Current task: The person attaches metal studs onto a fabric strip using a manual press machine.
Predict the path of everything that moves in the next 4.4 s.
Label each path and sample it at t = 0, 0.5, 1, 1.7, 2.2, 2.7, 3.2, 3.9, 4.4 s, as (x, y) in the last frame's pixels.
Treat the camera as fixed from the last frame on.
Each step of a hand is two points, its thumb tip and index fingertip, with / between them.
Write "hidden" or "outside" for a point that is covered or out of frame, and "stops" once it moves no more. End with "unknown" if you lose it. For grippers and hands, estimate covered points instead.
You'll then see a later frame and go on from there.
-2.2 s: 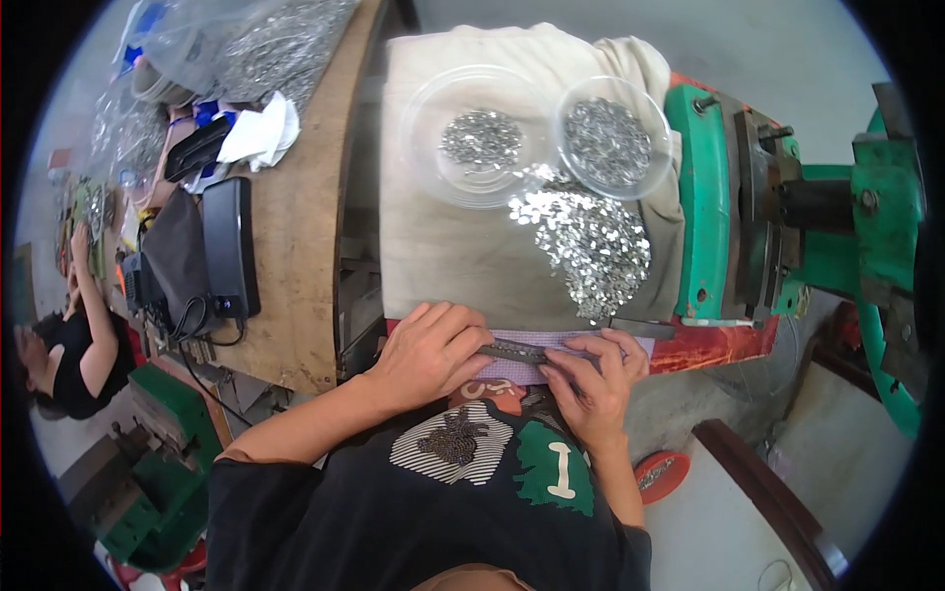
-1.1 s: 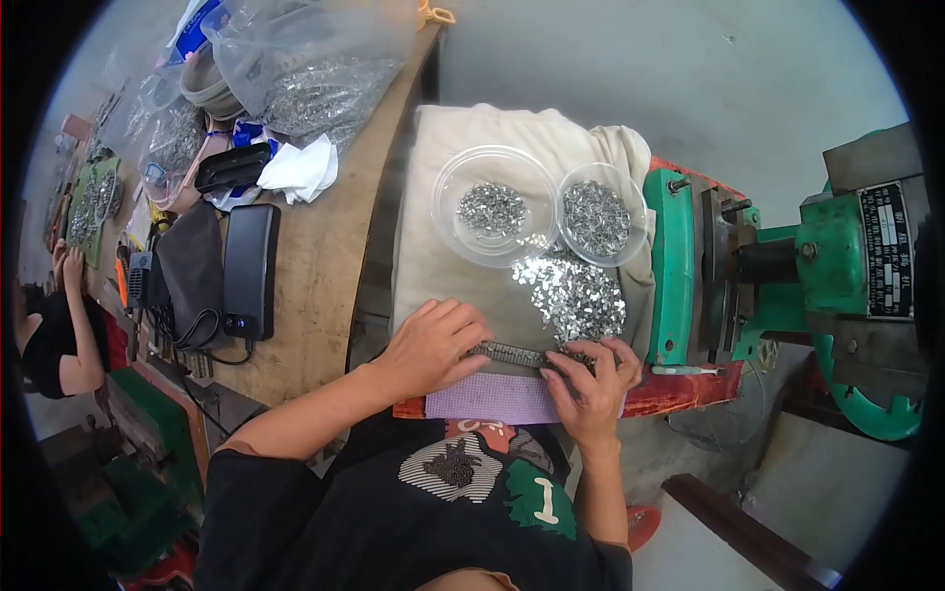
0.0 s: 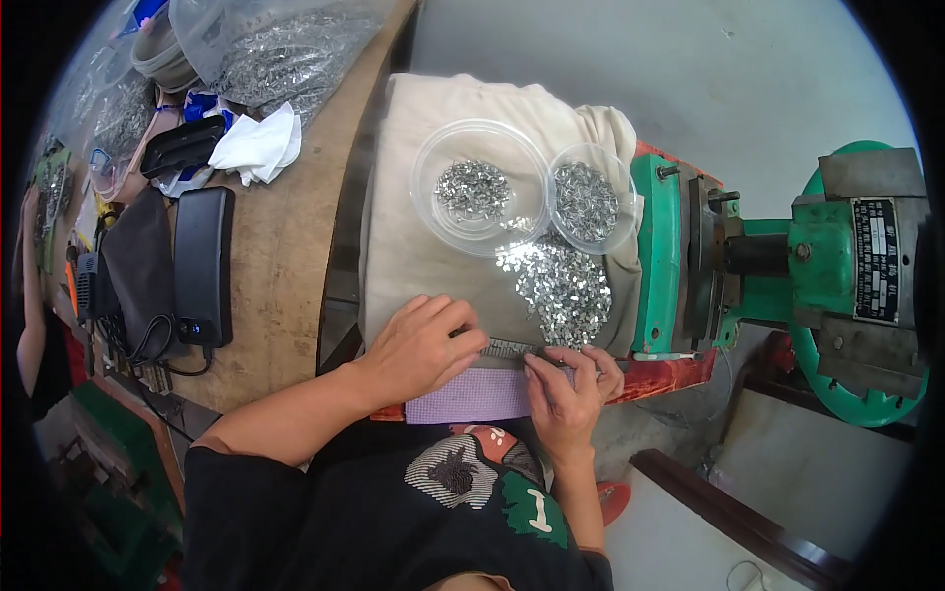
dark metal link strip: (508, 350) (492, 346) (485, 344) (505, 349) (482, 350) (497, 345) (499, 350) (489, 344) (489, 344)
left hand: (470, 361)/(474, 347) (466, 365)/(471, 334) (462, 357)/(460, 342) (464, 358)/(461, 342) (447, 370)/(451, 339) (440, 369)/(447, 340) (445, 356)/(448, 347) (443, 359)/(451, 338) (518, 362)/(518, 339)
right hand: (529, 375)/(530, 362) (517, 357)/(522, 351) (501, 362)/(504, 358) (536, 376)/(540, 369) (524, 370)/(523, 363) (542, 348)/(547, 336) (613, 247)/(619, 239) (595, 225)/(597, 215) (603, 223)/(605, 212)

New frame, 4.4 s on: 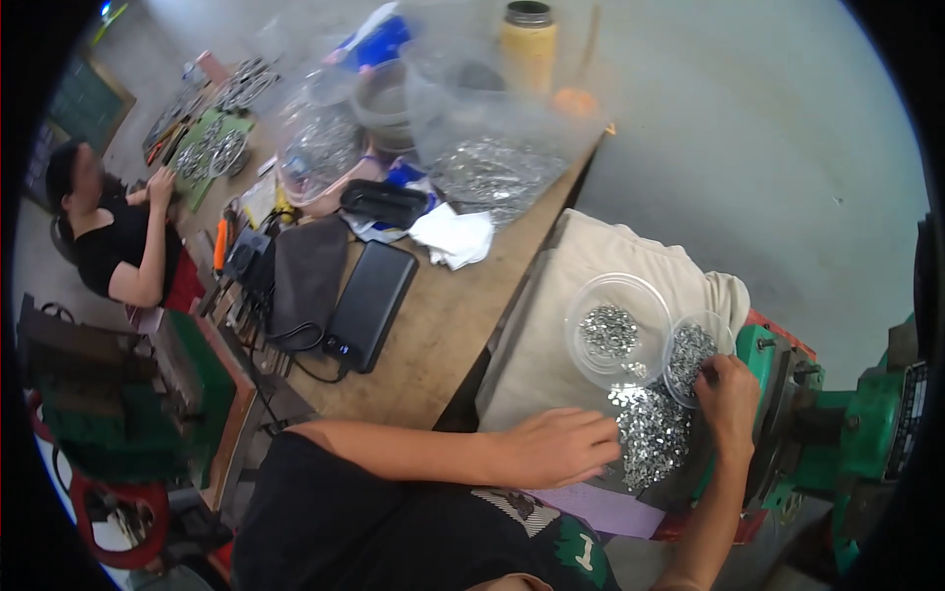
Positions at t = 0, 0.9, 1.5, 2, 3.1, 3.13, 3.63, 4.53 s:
dark metal link strip: (580, 455) (580, 455) (580, 455) (580, 455) (580, 455) (573, 451) (574, 453) (554, 443)
left hand: (598, 476)/(605, 457) (713, 384)/(717, 377) (710, 375)/(707, 363) (705, 366)/(703, 362) (523, 434)/(543, 422) (524, 438)/(545, 425) (527, 449)/(546, 433) (536, 453)/(543, 438)
right hand: (704, 378)/(708, 369) (722, 377)/(719, 377) (714, 368)/(705, 358) (716, 371)/(710, 358) (591, 443)/(598, 439) (591, 443)/(598, 439) (598, 443)/(603, 438) (561, 446)/(566, 439)

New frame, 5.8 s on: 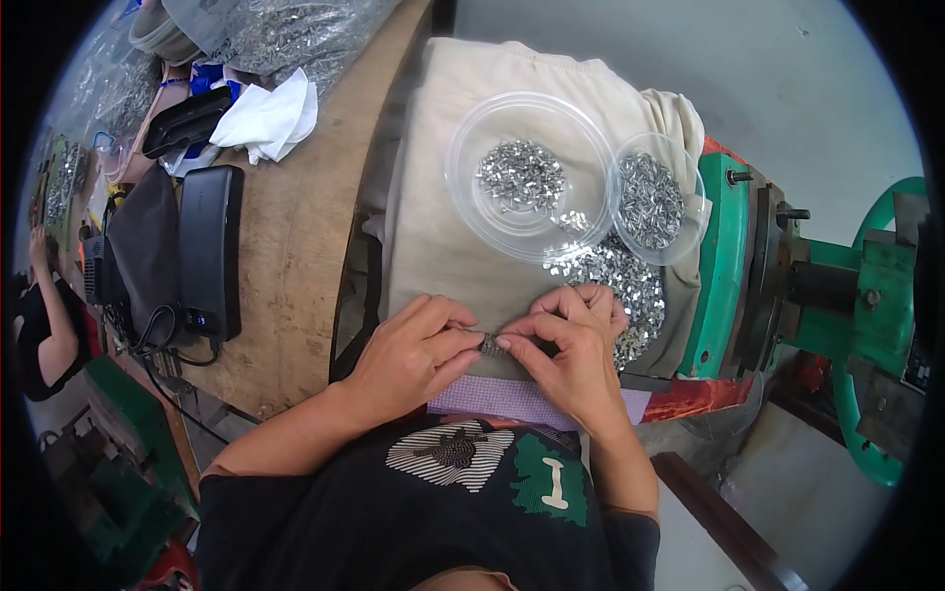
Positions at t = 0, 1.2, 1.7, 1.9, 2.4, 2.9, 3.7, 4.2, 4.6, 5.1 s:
dark metal link strip: (492, 344) (502, 349) (504, 349) (504, 349) (510, 351) stops
left hand: (468, 360)/(476, 339) (467, 360)/(475, 339) (467, 360)/(475, 339) (466, 359)/(474, 338) (465, 357)/(470, 338) (464, 356)/(470, 338) (464, 358)/(472, 336) (463, 356)/(468, 337) (466, 361)/(468, 343) (468, 359)/(457, 334)
right hand: (504, 347)/(514, 335) (517, 354)/(533, 338) (525, 355)/(539, 340) (530, 355)/(540, 341) (542, 357)/(544, 344) (541, 355)/(549, 344) (554, 360)/(560, 350) (560, 362)/(562, 349) (559, 362)/(565, 349) (529, 346)/(536, 331)

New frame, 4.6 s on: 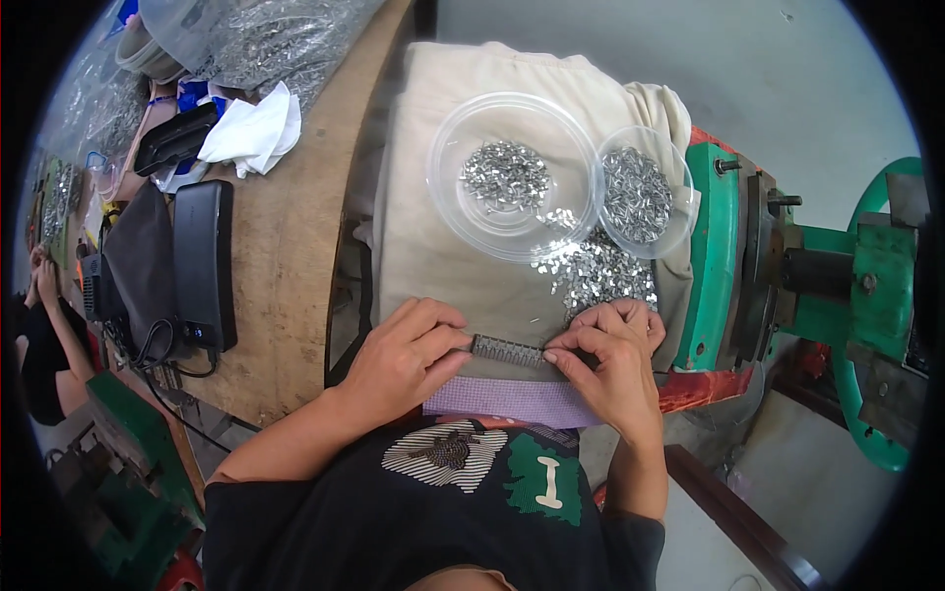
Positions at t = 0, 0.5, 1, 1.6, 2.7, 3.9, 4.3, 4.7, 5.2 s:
dark metal link strip: (511, 352) (507, 350) (488, 346) (515, 354) (519, 358) stops
right hand: (553, 360)/(559, 347) (522, 346)/(528, 331) (497, 344)/(501, 334) (562, 363)/(571, 353) (587, 332)/(595, 328) (566, 359)/(574, 355) (575, 366)/(579, 356) (583, 370)/(590, 359) (648, 391)/(657, 386)

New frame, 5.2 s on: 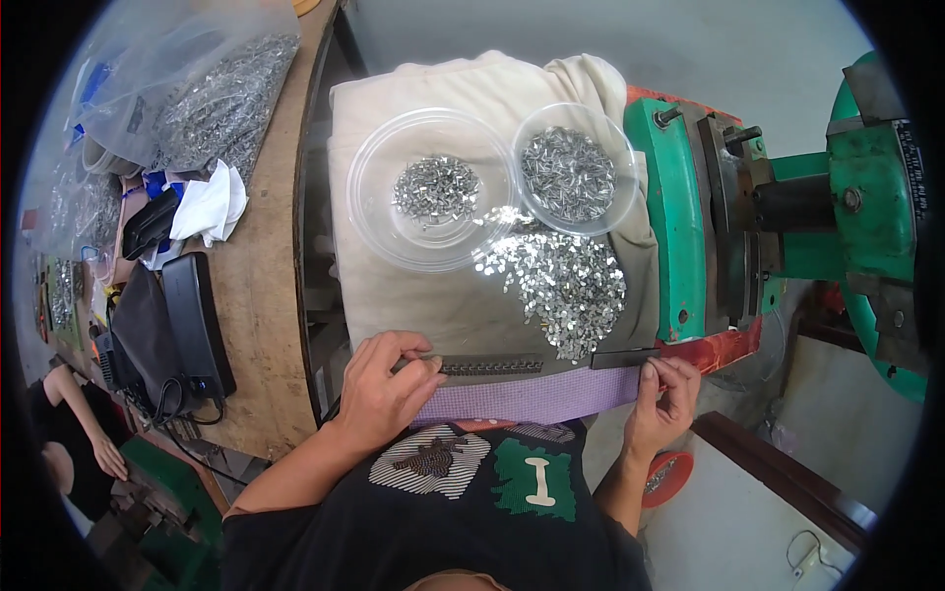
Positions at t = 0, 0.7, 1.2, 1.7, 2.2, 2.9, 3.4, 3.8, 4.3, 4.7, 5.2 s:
right hand: (642, 369)/(650, 362) (560, 383)/(566, 372) (541, 370)/(541, 362) (550, 368)/(553, 357) (536, 359)/(540, 350) (522, 331)/(514, 320) (525, 334)/(515, 326) (535, 339)/(531, 326) (545, 375)/(544, 362) (551, 382)/(550, 370) (531, 388)/(530, 376)

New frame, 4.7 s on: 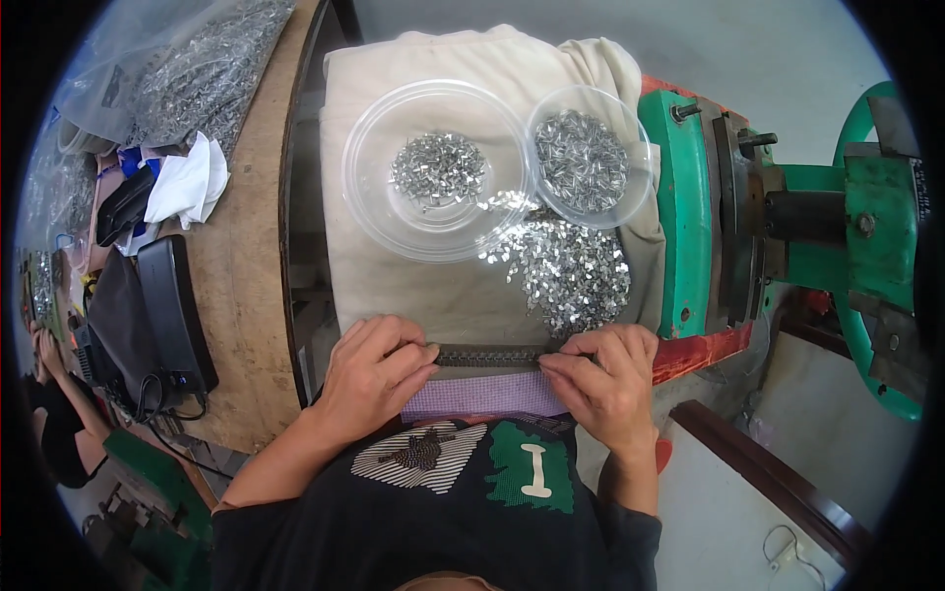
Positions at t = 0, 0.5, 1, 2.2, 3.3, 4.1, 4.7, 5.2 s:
right hand: (549, 374)/(551, 364) (529, 380)/(530, 369) (520, 379)/(515, 362) (532, 336)/(534, 323) (523, 366)/(524, 356) (559, 553)/(546, 532) (562, 558)/(547, 533) (560, 536)/(567, 521)

